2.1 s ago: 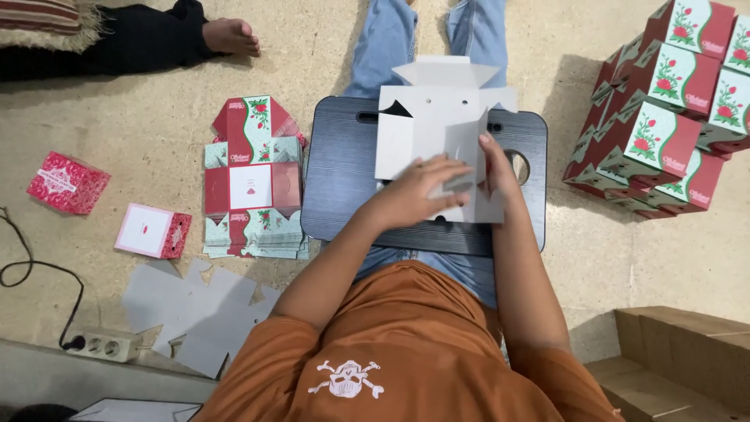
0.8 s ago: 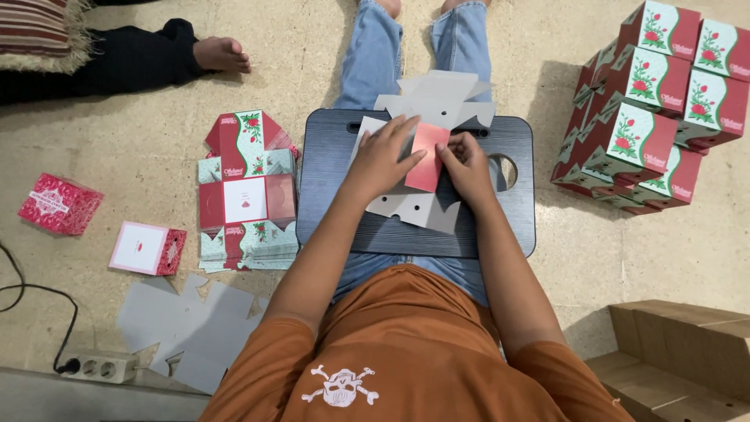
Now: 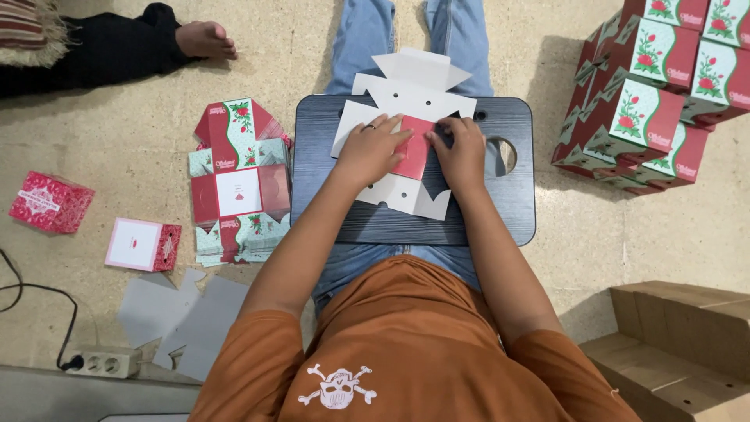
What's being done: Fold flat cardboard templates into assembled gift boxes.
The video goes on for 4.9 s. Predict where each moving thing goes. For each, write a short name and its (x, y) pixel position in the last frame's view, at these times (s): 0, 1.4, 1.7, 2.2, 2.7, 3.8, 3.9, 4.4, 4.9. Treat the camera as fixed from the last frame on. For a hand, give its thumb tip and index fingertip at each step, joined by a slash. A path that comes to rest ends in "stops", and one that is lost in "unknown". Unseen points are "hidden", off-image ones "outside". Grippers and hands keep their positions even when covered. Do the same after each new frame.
left hand: (400, 157)/(410, 135) (420, 149)/(422, 120) (423, 154)/(422, 123) (441, 204)/(423, 134) (443, 201)/(421, 133) (443, 197)/(422, 133) (441, 190)/(423, 133) (439, 182)/(423, 134) (415, 163)/(424, 133)
right hand: (428, 133)/(439, 125) (424, 166)/(426, 148) (428, 148)/(433, 142) (426, 165)/(430, 143) (430, 148)/(435, 146) (436, 125)/(442, 125) (438, 125)/(444, 125) (436, 129)/(442, 129) (427, 152)/(433, 145)

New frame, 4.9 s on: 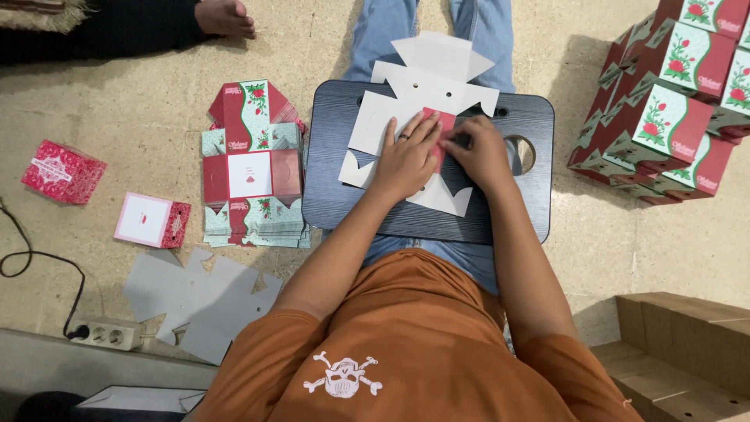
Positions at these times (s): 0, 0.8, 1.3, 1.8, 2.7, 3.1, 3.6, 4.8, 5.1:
white cardboard box template with red and green printed side: (423, 129) (418, 115) stops
left hand: (432, 155)/(442, 125) (424, 125)/(433, 99) (418, 122)/(433, 101) (427, 118)/(435, 103) (437, 128)/(443, 113) stops
right hand: (444, 145)/(451, 138) (449, 151)/(456, 153) (484, 150)/(472, 122) (438, 167)/(443, 127) (444, 148)/(451, 136) (444, 147)/(451, 141) (443, 159)/(459, 155) (443, 152)/(456, 152) (441, 172)/(453, 170)

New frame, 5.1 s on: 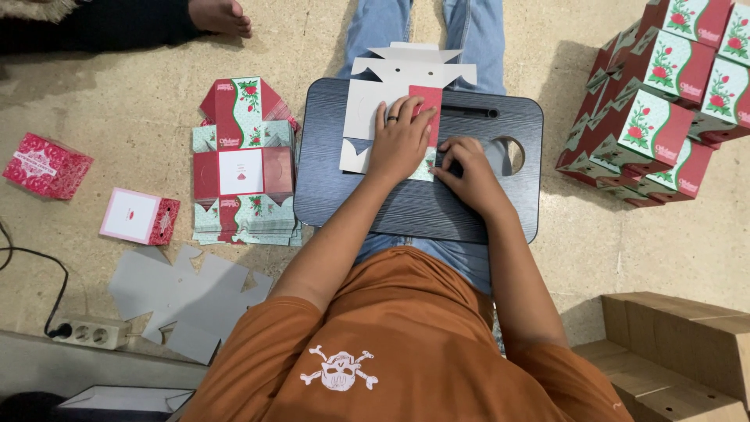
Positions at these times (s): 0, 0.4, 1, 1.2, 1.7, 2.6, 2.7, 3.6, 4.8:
left hand: (429, 127)/(435, 112) (429, 127)/(435, 112) (429, 128)/(435, 112) (428, 128)/(435, 112) (428, 128)/(435, 112) (429, 128)/(435, 113) (428, 128)/(435, 112) (430, 129)/(436, 112) (424, 118)/(421, 95)
right hand: (434, 172)/(445, 170) (437, 147)/(447, 148) (435, 179)/(447, 175) (434, 180)/(446, 176) (435, 157)/(446, 157) (438, 154)/(449, 154) (440, 157)/(450, 157) (438, 158)/(449, 159) (415, 189)/(424, 150)

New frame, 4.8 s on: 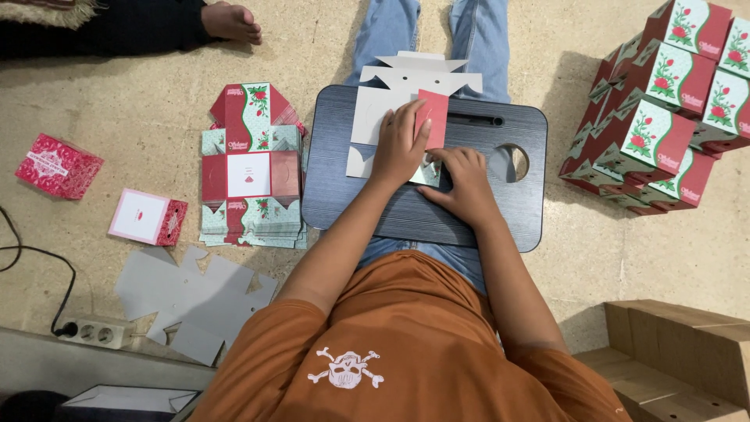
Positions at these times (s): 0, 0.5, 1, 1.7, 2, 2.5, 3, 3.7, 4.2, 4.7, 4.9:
white cardboard box template with red and green printed side: (416, 120) (400, 116) (390, 135) (396, 135) (396, 132) (400, 113) (400, 108) (399, 120) (409, 129) (406, 130) (403, 128)
left hand: (429, 121)/(426, 99) (422, 133)/(423, 119) (411, 163)/(413, 140) (423, 139)/(408, 122) (425, 136)/(408, 121) (437, 143)/(434, 130) (440, 168)/(440, 137) (446, 172)/(452, 149) (441, 140)/(453, 142) stops
right hand: (419, 191)/(429, 153) (450, 163)/(468, 123) (479, 147)/(530, 129) (482, 149)/(497, 128) (485, 148)/(485, 132) (491, 151)/(486, 133) (475, 154)/(477, 128) (466, 152)/(474, 116) (470, 142)/(477, 117) (460, 145)/(467, 149) (449, 150)/(459, 150)

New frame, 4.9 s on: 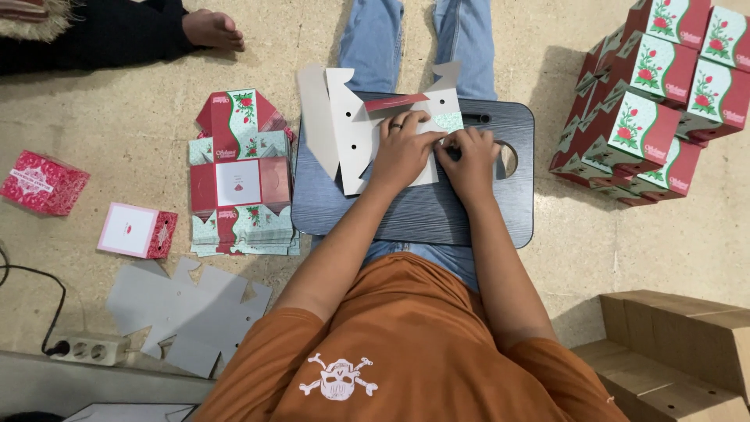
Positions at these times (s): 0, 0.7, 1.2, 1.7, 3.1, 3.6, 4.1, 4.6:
left hand: (432, 140)/(443, 136) (427, 142)/(443, 138) (428, 142)/(443, 138) (428, 143)/(445, 138) (428, 142)/(444, 138) (427, 141)/(443, 135) (421, 134)/(433, 130) (436, 202)/(429, 139)
right hand: (437, 150)/(447, 149) (454, 151)/(455, 151) (451, 147)/(454, 153) (472, 149)/(467, 152) (460, 146)/(457, 138) (462, 155)/(467, 117) (452, 154)/(474, 110) (465, 146)/(464, 139)

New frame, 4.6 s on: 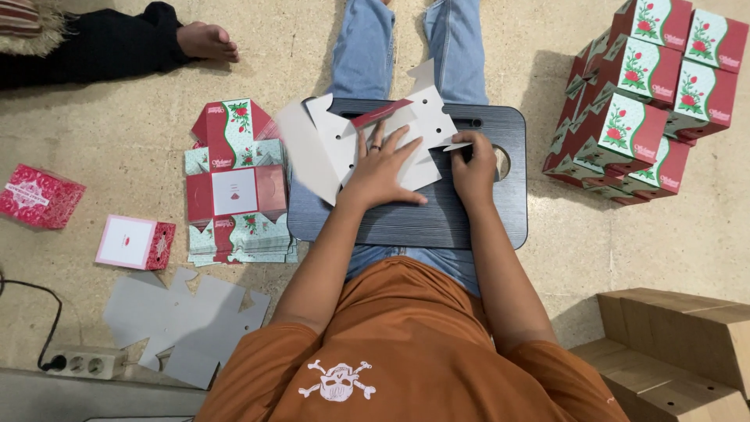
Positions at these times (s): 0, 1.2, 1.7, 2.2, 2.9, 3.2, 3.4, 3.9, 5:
left hand: (429, 204)/(420, 142) (397, 142)/(406, 138) stops
right hand: (457, 147)/(455, 141) (421, 154)/(430, 156) (411, 164)/(414, 165) (401, 172)/(406, 172) (407, 165)/(410, 160) (408, 160)/(408, 157) (427, 153)/(428, 148) (413, 157)/(428, 133) (395, 173)/(421, 132)

